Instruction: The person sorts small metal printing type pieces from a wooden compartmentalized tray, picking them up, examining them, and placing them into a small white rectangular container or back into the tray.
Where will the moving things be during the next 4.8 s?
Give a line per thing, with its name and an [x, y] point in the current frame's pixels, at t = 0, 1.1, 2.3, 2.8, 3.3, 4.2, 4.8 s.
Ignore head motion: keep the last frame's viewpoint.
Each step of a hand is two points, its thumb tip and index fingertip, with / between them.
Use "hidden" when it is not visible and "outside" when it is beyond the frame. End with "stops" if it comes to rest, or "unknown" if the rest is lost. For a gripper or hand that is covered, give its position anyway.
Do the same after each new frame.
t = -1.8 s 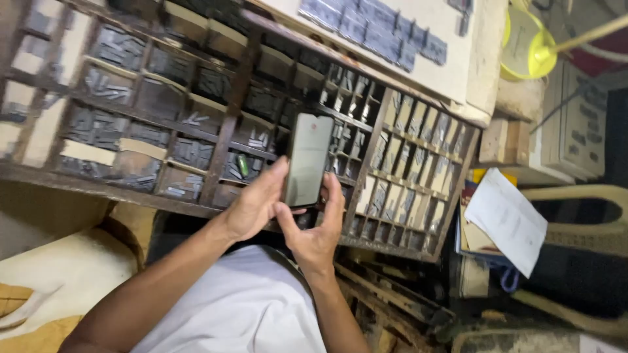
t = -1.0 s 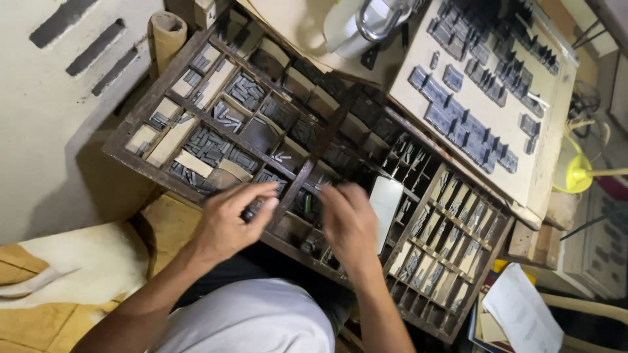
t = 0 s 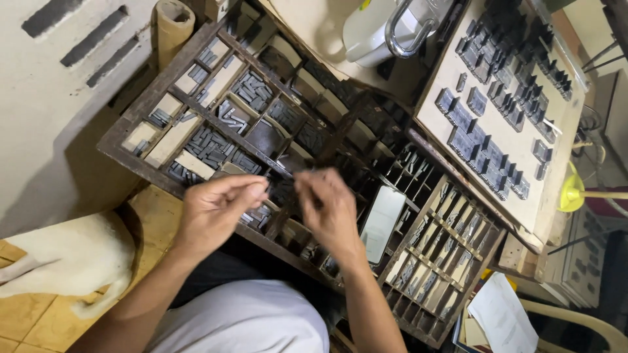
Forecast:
small stack of metal type pieces: hidden [261, 221] hidden hidden hidden [243, 228] hidden
single metal type piece: hidden [301, 217] hidden hidden hidden [252, 234] hidden
left hand: [260, 193]/[266, 180] [263, 224]/[266, 213] [228, 260]/[246, 255] [223, 250]/[239, 249] [219, 234]/[231, 229] [237, 238]/[249, 227] [230, 252]/[238, 241]
right hand: [297, 187]/[294, 181] [304, 222]/[307, 211] [233, 185]/[241, 196] [235, 190]/[236, 198] [247, 214]/[242, 210] [255, 238]/[253, 233] [237, 247]/[236, 235]

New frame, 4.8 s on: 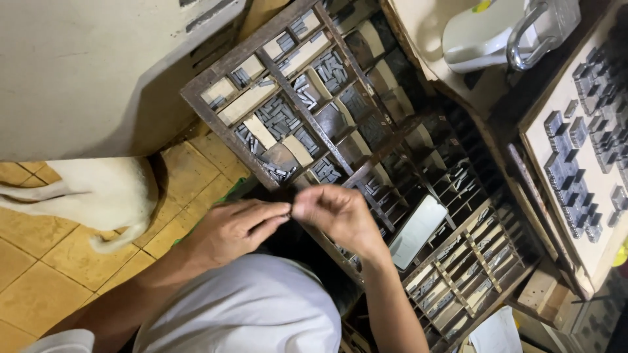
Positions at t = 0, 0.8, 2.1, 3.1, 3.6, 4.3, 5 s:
small stack of metal type pieces: hidden hidden hidden [333, 213] [353, 226] [401, 242] [437, 260]
left hand: [277, 219]/[288, 210] [263, 208]/[280, 209] [275, 212]/[286, 212] [324, 213]/[340, 201] [345, 230]/[361, 221] [399, 233]/[397, 226] [447, 260]/[440, 245]
right hand: [289, 215]/[291, 203] [335, 160]/[331, 156] [281, 156]/[288, 159] [338, 218]/[338, 206] [358, 231]/[359, 215] [393, 248]/[402, 244] [429, 260]/[436, 263]

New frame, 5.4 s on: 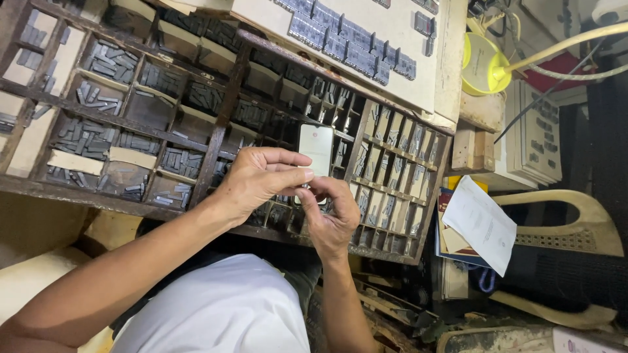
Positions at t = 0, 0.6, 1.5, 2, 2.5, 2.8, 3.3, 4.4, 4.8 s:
small stack of metal type pieces: [305, 183] [307, 187] [304, 191] [303, 192] [270, 198] [250, 201] [162, 227] hidden hidden
left hand: [314, 176]/[311, 162] [308, 201]/[308, 170] [304, 203]/[302, 172] [303, 205]/[302, 174] [295, 206]/[295, 178] [246, 214]/[251, 191] [165, 239]/[175, 213] [136, 240]/[135, 227] [133, 237]/[133, 224]
right hand: [299, 186]/[311, 177] [298, 196]/[316, 169] [296, 196]/[311, 177] [293, 199]/[305, 188] [290, 206]/[295, 192] [256, 217]/[255, 207] [167, 240]/[164, 229] [107, 176]/[104, 167] [141, 166]/[134, 163]

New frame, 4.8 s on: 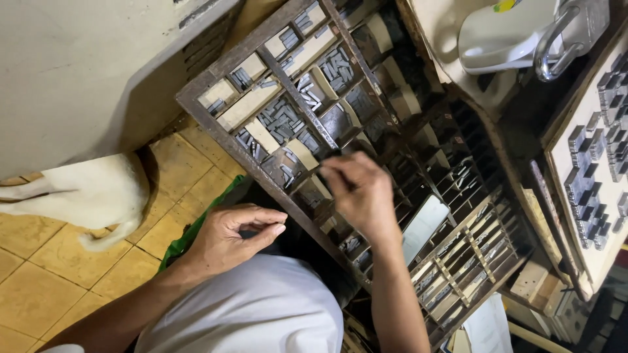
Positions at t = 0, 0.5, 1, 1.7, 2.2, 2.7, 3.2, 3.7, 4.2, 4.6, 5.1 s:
small stack of metal type pieces: hidden hidden hidden hidden hidden [312, 193] [331, 205] [348, 216] [350, 219] [355, 221] [364, 223]
left hand: [279, 227]/[286, 216] [279, 232]/[286, 221] [284, 235]/[292, 229] [285, 234]/[294, 228] [287, 232]/[296, 225] [301, 196]/[314, 194] [333, 221]/[360, 215] [343, 219]/[355, 196] [344, 217]/[358, 202] [350, 219]/[366, 209] [358, 221]/[375, 206]
right hand: [320, 172]/[317, 168] [317, 169]/[316, 163] [274, 174]/[275, 171] [286, 175]/[282, 168] [293, 170]/[293, 168] [314, 201]/[308, 195] [345, 224]/[347, 210] [353, 225]/[352, 217] [352, 225]/[353, 217] [352, 223]/[352, 219] [371, 228]/[360, 221]

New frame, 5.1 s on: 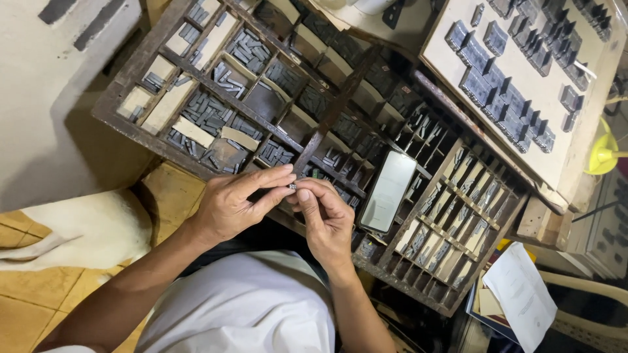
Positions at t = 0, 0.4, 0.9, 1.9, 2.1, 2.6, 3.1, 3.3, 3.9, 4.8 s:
small stack of metal type pieces: [292, 185] [306, 184] [331, 196] [345, 198] [346, 199] [345, 205] stops
left hand: [287, 185]/[293, 164] [299, 185]/[310, 179] [341, 188]/[338, 179] [344, 212]/[345, 187] [343, 214]/[344, 189] [343, 222]/[347, 192] [343, 222]/[344, 194] [342, 222]/[346, 195] stops
right hand: [301, 189]/[292, 185] [312, 192]/[303, 185] [325, 203]/[335, 191] [338, 206]/[354, 197] [337, 208]/[354, 196] [336, 218]/[344, 200] [336, 221]/[351, 198] [335, 220]/[351, 200] [336, 221]/[343, 205] [334, 221]/[348, 200]

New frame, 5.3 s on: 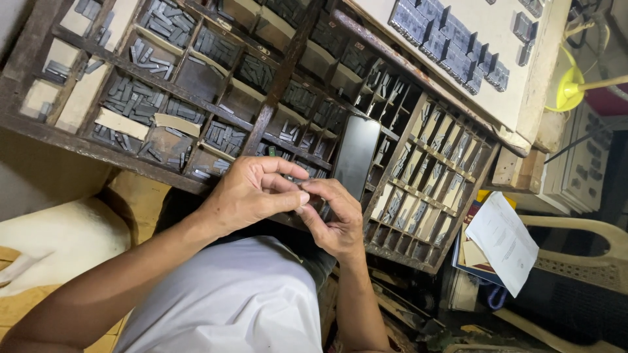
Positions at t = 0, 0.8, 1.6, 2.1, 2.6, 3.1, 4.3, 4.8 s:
smartphone: [355, 159] [355, 159] [355, 159] [355, 159] [360, 159] [355, 148] [330, 157] [330, 157]
left hand: [303, 200]/[308, 175] [303, 203]/[309, 174] [305, 205]/[312, 173] [301, 194]/[313, 176] [300, 198]/[307, 180] [291, 190]/[301, 173] [229, 231]/[239, 224] [212, 232]/[222, 226]
right hand: [295, 203]/[303, 183] [299, 201]/[313, 174] [303, 199]/[315, 179] [308, 201]/[313, 190] [329, 170]/[379, 158] [331, 160]/[373, 146] [186, 154]/[183, 148] [174, 153]/[181, 153]

